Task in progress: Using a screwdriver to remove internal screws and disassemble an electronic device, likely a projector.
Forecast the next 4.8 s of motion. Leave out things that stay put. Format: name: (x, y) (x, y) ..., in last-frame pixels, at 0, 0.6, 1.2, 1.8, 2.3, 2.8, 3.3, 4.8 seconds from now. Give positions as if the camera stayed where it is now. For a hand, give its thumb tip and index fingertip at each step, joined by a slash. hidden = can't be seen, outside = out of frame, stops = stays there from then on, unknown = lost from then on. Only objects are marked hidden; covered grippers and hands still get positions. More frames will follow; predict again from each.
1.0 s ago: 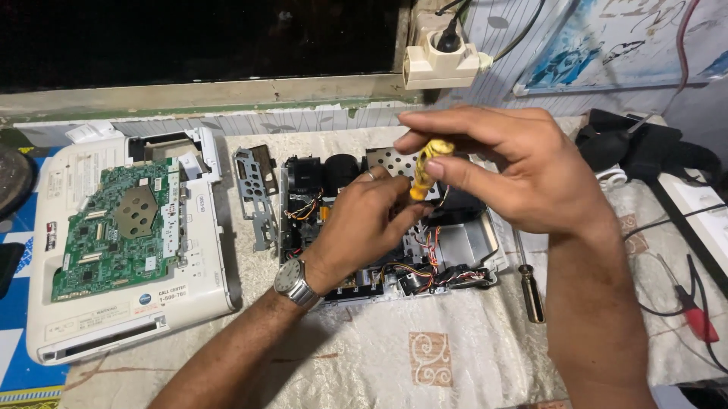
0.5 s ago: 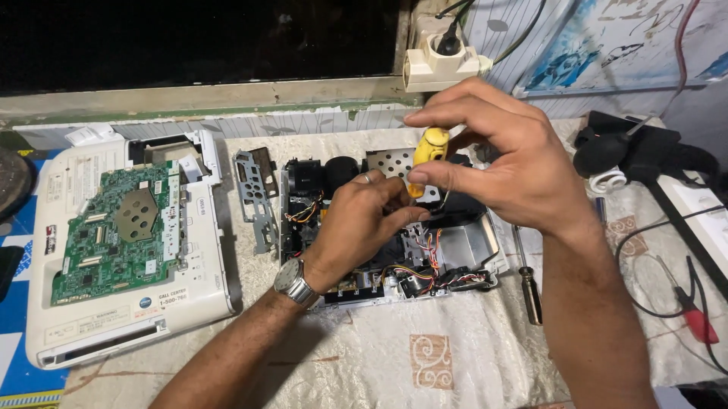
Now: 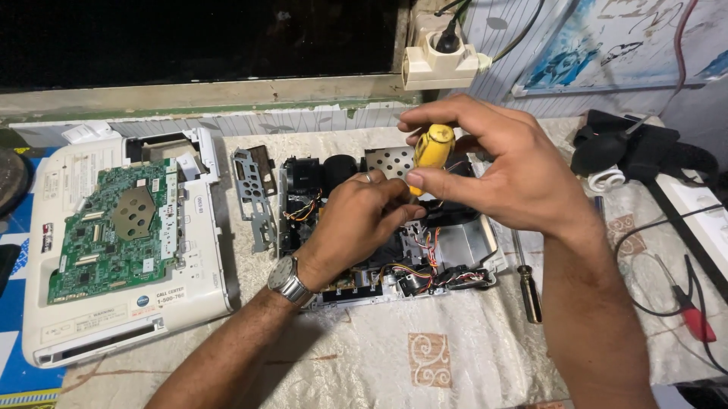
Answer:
yellow-handled screwdriver: (422, 170) (429, 176) (437, 173) (423, 176) (435, 177) (450, 172) (473, 164) outside
left hand: (422, 215)/(416, 192) (422, 215)/(414, 207) (428, 214)/(419, 202) (419, 215)/(412, 199) (425, 213)/(415, 202) (432, 215)/(425, 199) (416, 210)/(429, 200) (529, 206)/(532, 203)
right hand: (413, 180)/(405, 121) (438, 174)/(414, 107) (447, 171)/(436, 93) (427, 175)/(407, 110) (442, 180)/(435, 108) (460, 172)/(468, 91) (490, 156)/(509, 70) outside

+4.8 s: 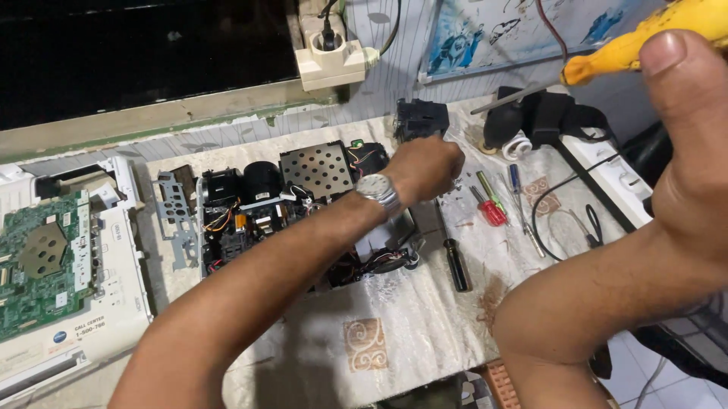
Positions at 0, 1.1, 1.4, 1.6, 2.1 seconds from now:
yellow-handled screwdriver: (603, 61) (441, 144) (418, 169) (407, 180) (402, 182)
left hand: (447, 182)/(450, 178) (259, 219)/(262, 211) (198, 207)/(206, 192) (182, 211)/(190, 188) (177, 213)/(185, 191)
right hand: (677, 38)/(672, 23) (417, 111)/(428, 87) (395, 145)/(401, 139) (390, 153)/(392, 156) (383, 161)/(383, 155)

